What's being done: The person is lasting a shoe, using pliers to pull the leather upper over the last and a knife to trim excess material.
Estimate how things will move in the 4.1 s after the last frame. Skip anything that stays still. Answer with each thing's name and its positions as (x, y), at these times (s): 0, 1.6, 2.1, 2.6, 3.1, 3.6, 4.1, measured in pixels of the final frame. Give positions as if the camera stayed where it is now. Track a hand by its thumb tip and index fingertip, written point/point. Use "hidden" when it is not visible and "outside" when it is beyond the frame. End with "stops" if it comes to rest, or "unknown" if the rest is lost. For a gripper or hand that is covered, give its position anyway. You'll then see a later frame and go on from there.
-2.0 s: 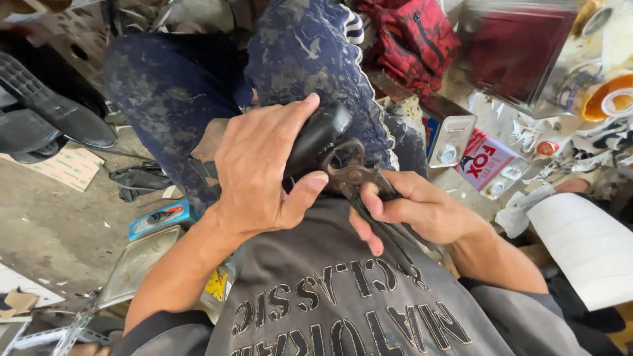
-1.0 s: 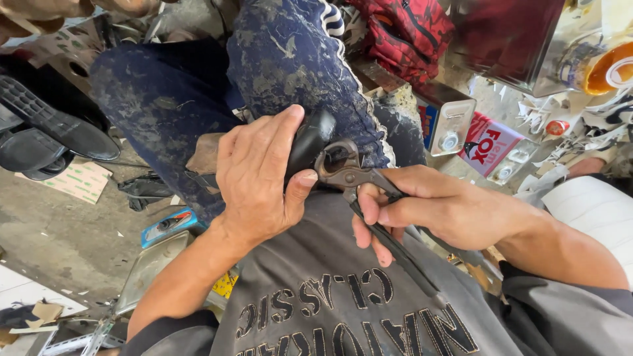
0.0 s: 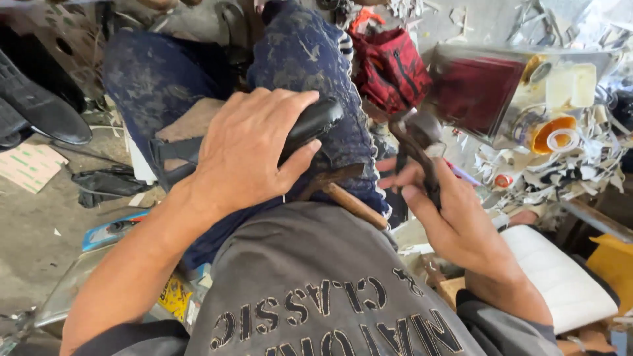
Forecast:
black leather shoe on a wooden last: (252, 138) (286, 139) (253, 137) (233, 113) (223, 87) stops
black-handled pincer pliers: (420, 153) outside outside stops
red-handled scissors: hidden outside outside outside (378, 130) (375, 162) (373, 164)
left hand: (317, 137)/(313, 88) (323, 157)/(332, 102) (270, 187)/(277, 172) (270, 132)/(248, 108) (238, 110)/(241, 109) (249, 119)/(242, 106) (243, 118)/(234, 97)
right hand: (406, 181)/(403, 185) outside unknown

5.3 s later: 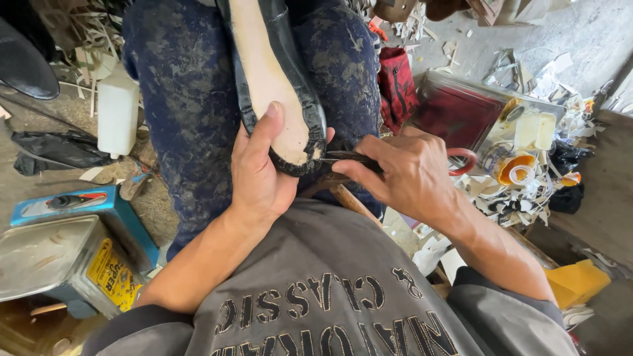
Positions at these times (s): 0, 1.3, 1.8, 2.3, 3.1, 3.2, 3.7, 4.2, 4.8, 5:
black leather shoe on a wooden last: (273, 79) (274, 78) (274, 76) (289, 74) (274, 72) stops
red-handled scissors: (396, 163) (398, 170) (418, 167) (467, 149) (391, 168) (391, 168) (393, 168) (393, 167) (392, 163) (407, 156)
left hand: (276, 108)/(287, 90) (280, 106)/(286, 92) (285, 106)/(284, 86) (296, 105)/(296, 89) (276, 103)/(279, 89) stops
right hand: (338, 166)/(367, 159) (338, 170)/(365, 168) (340, 167)/(372, 165) (574, 97)/(505, 121) (334, 167)/(360, 167) (334, 168)/(361, 167) (341, 171)/(365, 171) (333, 170)/(359, 169) (335, 167)/(356, 170) (361, 158)/(372, 162)

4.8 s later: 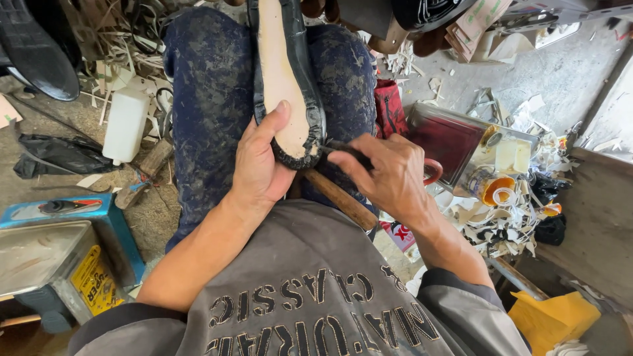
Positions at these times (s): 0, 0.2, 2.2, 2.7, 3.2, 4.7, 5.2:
black leather shoe on a wooden last: (286, 76) (286, 78) (259, 140) (287, 131) (299, 122) (306, 84) (304, 126)
black-handled pincer pliers: hidden hidden hidden hidden hidden (391, 150) outside
red-handled scissors: (384, 161) (396, 152) hidden hidden hidden hidden outside
wooden-handled hammer: (336, 196) (336, 196) (331, 190) (351, 202) stops
left hand: (288, 103)/(290, 94) (288, 104)/(291, 95) (297, 173)/(322, 127) (316, 132)/(324, 91) (302, 133)/(322, 86) (317, 117)/(319, 62) (325, 154)/(323, 88)
right hand: (334, 160)/(353, 166) (358, 150)/(367, 157) (334, 212)/(342, 186) unknown

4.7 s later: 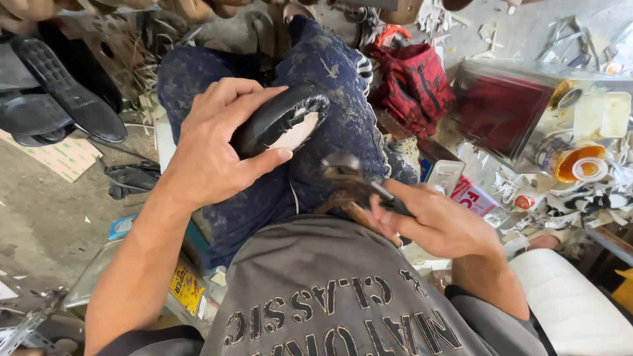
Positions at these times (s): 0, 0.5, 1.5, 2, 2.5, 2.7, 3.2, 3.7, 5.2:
black leather shoe on a wooden last: (272, 124) (255, 187) (301, 141) (300, 141) (238, 181) (256, 220) (283, 223) (283, 205) (296, 115)
black-handled pincer pliers: (368, 188) outside hidden hidden outside stops
wooden-handled hammer: (361, 216) (361, 216) (426, 184) (399, 174) (374, 206) (375, 200) stops
left hand: (289, 156)/(284, 96) (284, 212)/(264, 150) (313, 168)/(314, 115) (312, 170)/(312, 114) (244, 184)/(224, 142) (263, 223)/(233, 180) (283, 274)/(249, 231) (269, 249)/(247, 201) outside/(14, 354)
right hand: (384, 211)/(381, 215) outside (394, 177)/(395, 186) (380, 169)/(388, 171) (369, 217)/(386, 229) (388, 196)/(397, 191) (324, 202)/(311, 192) (323, 196)/(293, 211) (322, 153)/(300, 101)

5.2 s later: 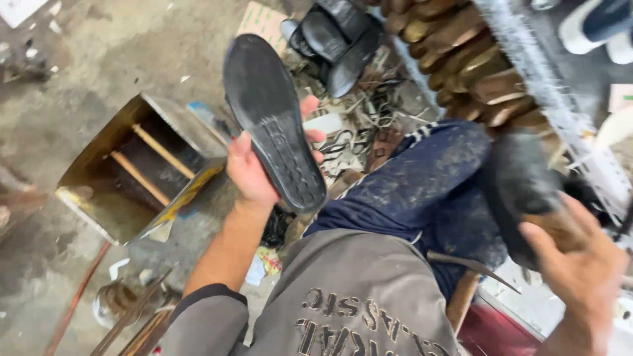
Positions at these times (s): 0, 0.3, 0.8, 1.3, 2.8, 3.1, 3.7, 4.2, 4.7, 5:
black leather shoe on a wooden last: (529, 203) (498, 196) (515, 207) (515, 207) (511, 192) (525, 176) (521, 178) (519, 176) stops
black rubber shoe sole: (273, 124) (532, 163) (579, 192) (550, 173) (606, 105) (565, 118) (516, 140) (516, 137) stops
left hand: (241, 137)/(297, 99) (384, 136)/(475, 143) (472, 123)/(509, 99) (447, 106)/(489, 111) (548, 168)/(538, 100) (541, 182)/(540, 114) (542, 184)/(544, 118) (540, 179)/(540, 118) stops
right hand: (523, 231)/(555, 200) (503, 218)/(533, 192) (447, 246)/(488, 196) (507, 232)/(561, 197) (495, 224)/(533, 207) (489, 225)/(521, 208) (484, 230)/(515, 213) (483, 227)/(514, 209) stops

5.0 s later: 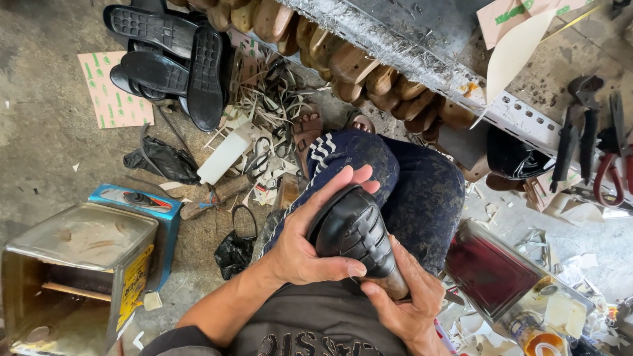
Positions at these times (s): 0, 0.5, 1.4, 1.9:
black leather shoe on a wooden last: (361, 239) (359, 238) (454, 320) (457, 328)
black rubber shoe sole: (323, 215) (323, 223) (445, 355) outside
left hand: (359, 271)/(348, 173) (364, 255)/(342, 177) (448, 346)/(445, 286) outside/(454, 298)
right hand: (365, 282)/(395, 244) (373, 279)/(398, 239) outside/(506, 347) outside

